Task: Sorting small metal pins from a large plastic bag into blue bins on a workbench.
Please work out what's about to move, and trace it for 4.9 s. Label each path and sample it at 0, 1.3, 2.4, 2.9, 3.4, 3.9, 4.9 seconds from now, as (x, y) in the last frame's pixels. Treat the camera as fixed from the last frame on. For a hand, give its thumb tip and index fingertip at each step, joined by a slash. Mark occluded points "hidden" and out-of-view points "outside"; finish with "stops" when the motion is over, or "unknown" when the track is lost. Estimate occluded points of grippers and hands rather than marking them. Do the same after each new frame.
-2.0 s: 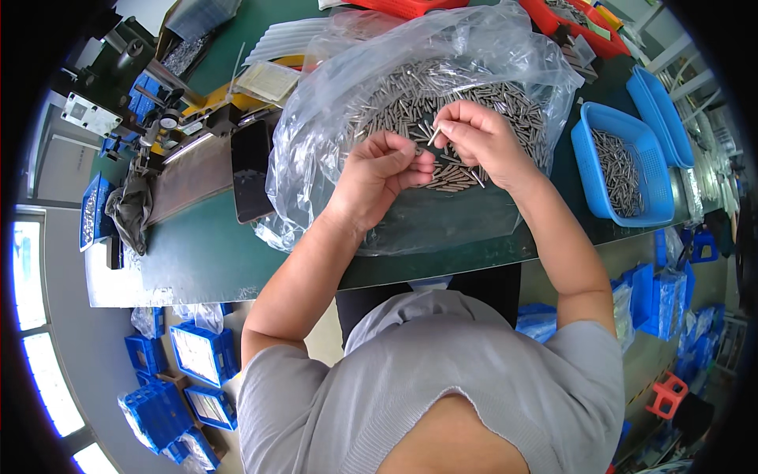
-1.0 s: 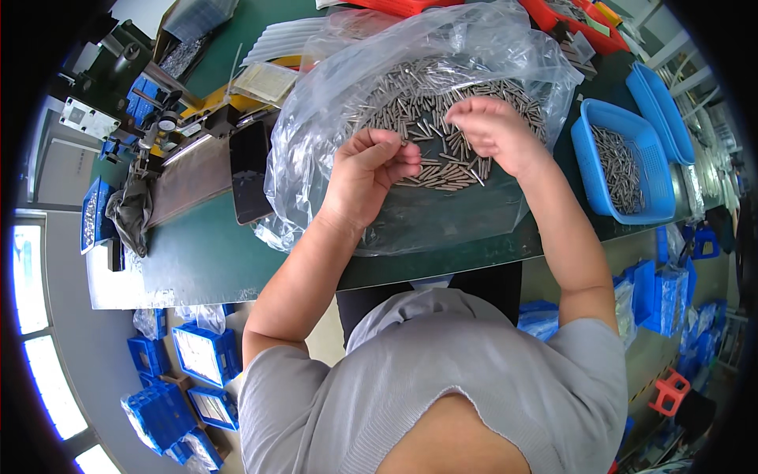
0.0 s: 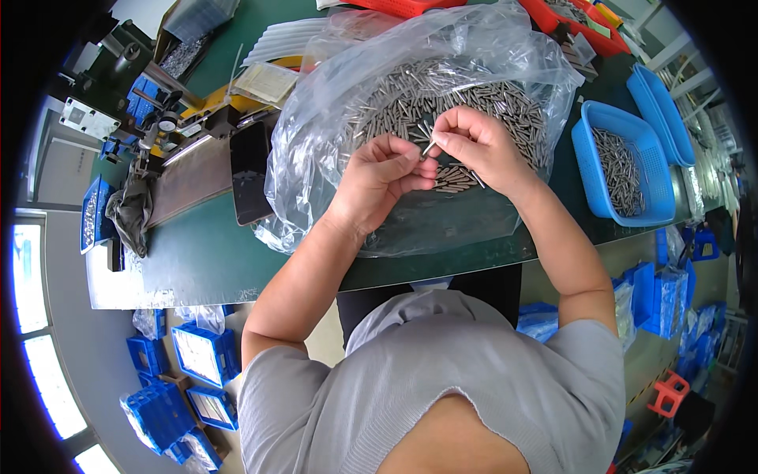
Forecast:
small metal ring gauge: (422, 156) (398, 142) (418, 154) (415, 153) (406, 143) (413, 148) (423, 156)
left hand: (411, 150)/(417, 152) (386, 134)/(391, 137) (408, 150)/(414, 150) (406, 149)/(410, 149) (391, 139)/(399, 141) (398, 143)/(405, 144) (409, 153)/(414, 154)
right hand: (439, 138)/(436, 138) (438, 162)/(442, 158) (434, 130)/(426, 133) (429, 143)/(423, 143) (454, 125)/(453, 130) (443, 142)/(443, 142) (450, 129)/(448, 127)

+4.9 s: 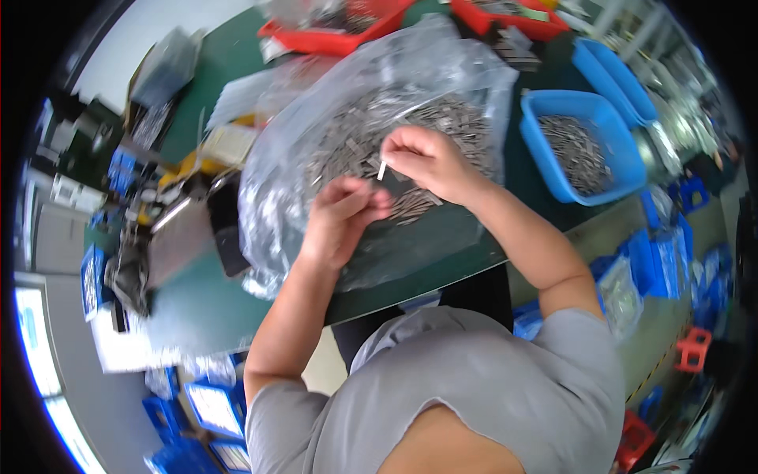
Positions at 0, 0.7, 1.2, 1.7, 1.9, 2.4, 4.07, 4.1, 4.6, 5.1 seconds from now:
small metal ring gauge: (374, 188) (360, 184) (361, 182) (361, 183) (361, 182) (373, 190) (353, 181) stops
left hand: (361, 189)/(366, 188) (349, 182)/(354, 182) (350, 181)/(355, 181) (350, 181)/(355, 181) (350, 182)/(356, 180) (363, 186)/(368, 187) (340, 179)/(346, 179) unknown
right hand: (392, 159)/(391, 157) (484, 149)/(482, 140) (416, 183)/(414, 179) (415, 186)/(413, 181) (413, 183)/(415, 178) (403, 177)/(402, 173) (406, 185)/(402, 178) stops

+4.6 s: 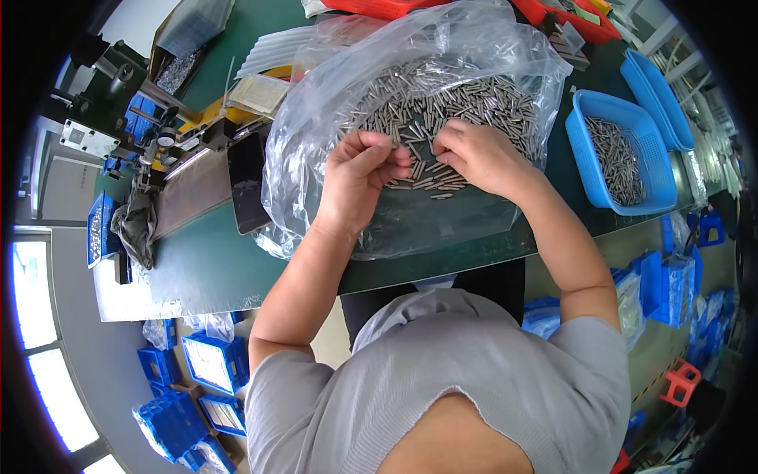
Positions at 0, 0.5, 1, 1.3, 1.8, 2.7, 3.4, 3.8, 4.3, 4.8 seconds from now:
small metal ring gauge: (394, 145) (395, 144) (412, 158) (421, 165) (416, 161) (407, 153) (421, 165) (416, 160) (396, 147) (405, 149)
left hand: (382, 141)/(388, 141) (380, 141)/(387, 142) (406, 151)/(408, 154) (412, 159)/(414, 160) (409, 154)/(411, 156) (395, 147)/(401, 149) (413, 158)/(414, 160) (409, 153)/(411, 155) (384, 141)/(390, 143) (393, 145)/(400, 147)
right hand: (447, 160)/(445, 152) (444, 163)/(446, 156) (442, 157)/(445, 156) (441, 158)/(442, 157) (425, 154)/(424, 152) (449, 163)/(448, 153) (443, 154)/(447, 152) (423, 153)/(424, 154) (434, 166)/(430, 162) (437, 164)/(441, 158)

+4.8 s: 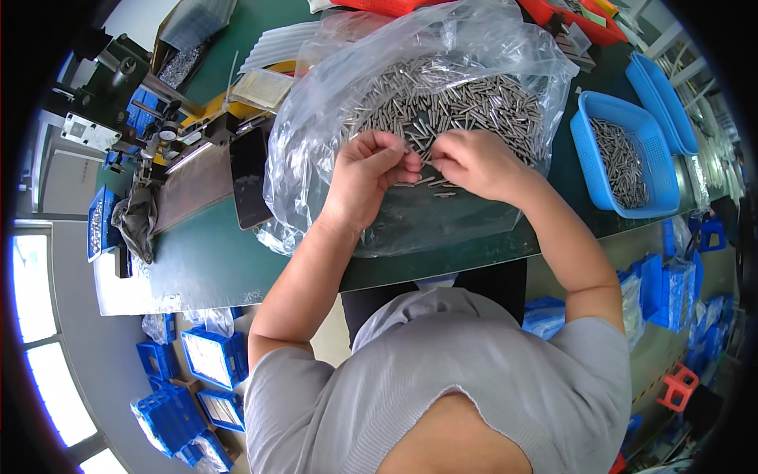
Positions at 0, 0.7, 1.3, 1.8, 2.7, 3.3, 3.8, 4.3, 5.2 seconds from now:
small metal ring gauge: (407, 147) (420, 157) (402, 144) (406, 146) (415, 156) (400, 142) (416, 160) stops
left hand: (395, 142)/(402, 145) (412, 151)/(416, 154) (393, 140)/(395, 142) (395, 141)/(399, 143) (413, 149)/(417, 152) (390, 136)/(395, 138) (407, 152)/(408, 156) (410, 153)/(413, 156) (409, 149)/(416, 153)
right hand: (440, 162)/(444, 157) (427, 154)/(431, 156) (435, 171)/(434, 165) (438, 171)/(440, 162) (422, 155)/(428, 155) (449, 175)/(447, 166) (442, 165)/(446, 161) (439, 158)/(444, 156) (445, 156)/(450, 155)

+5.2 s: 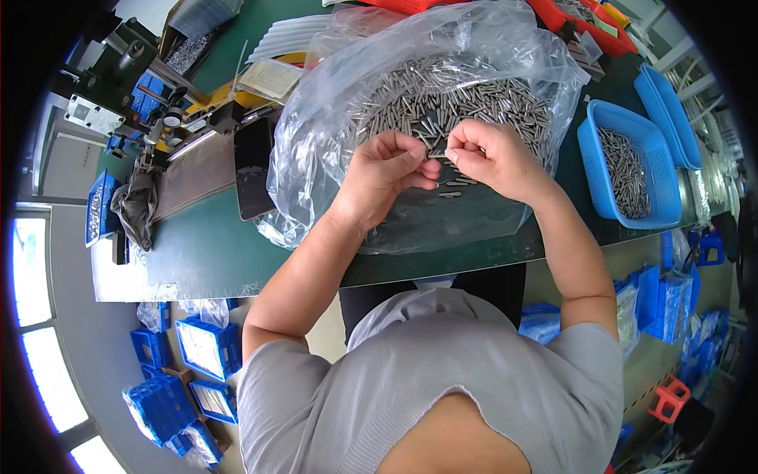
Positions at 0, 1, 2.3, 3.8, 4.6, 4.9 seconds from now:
small metal ring gauge: (426, 155) (412, 139) hidden (426, 154) (429, 156) (415, 161)
left hand: (418, 146)/(424, 150) (403, 134)/(409, 137) unknown
right hand: (453, 156)/(458, 154) (480, 104)/(477, 110) (460, 161)/(461, 152) (455, 156)/(456, 151) (442, 151)/(445, 152) (434, 160)/(438, 155)

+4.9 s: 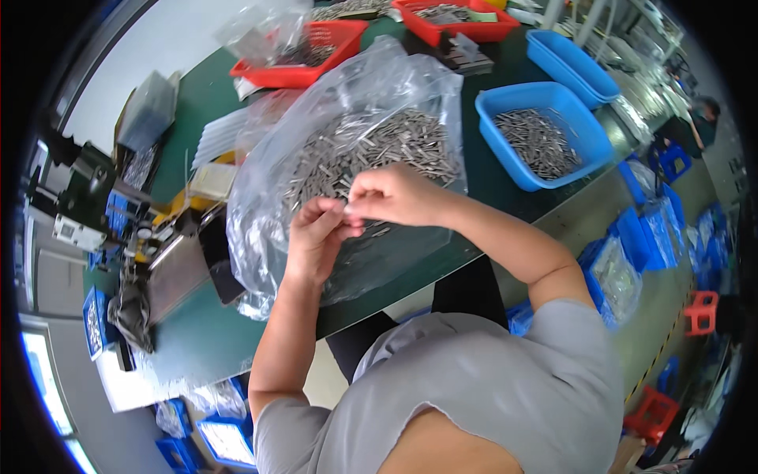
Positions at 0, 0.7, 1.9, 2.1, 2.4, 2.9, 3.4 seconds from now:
small metal ring gauge: (345, 213) (345, 199) (350, 200) (354, 201) (359, 205) (357, 204) (346, 199)
right hand: (358, 207)/(362, 201) (497, 124)/(491, 113) (376, 195)/(363, 185) (373, 187)/(367, 182) (367, 191)/(365, 184) (359, 198)/(364, 198) (379, 163)/(374, 167)

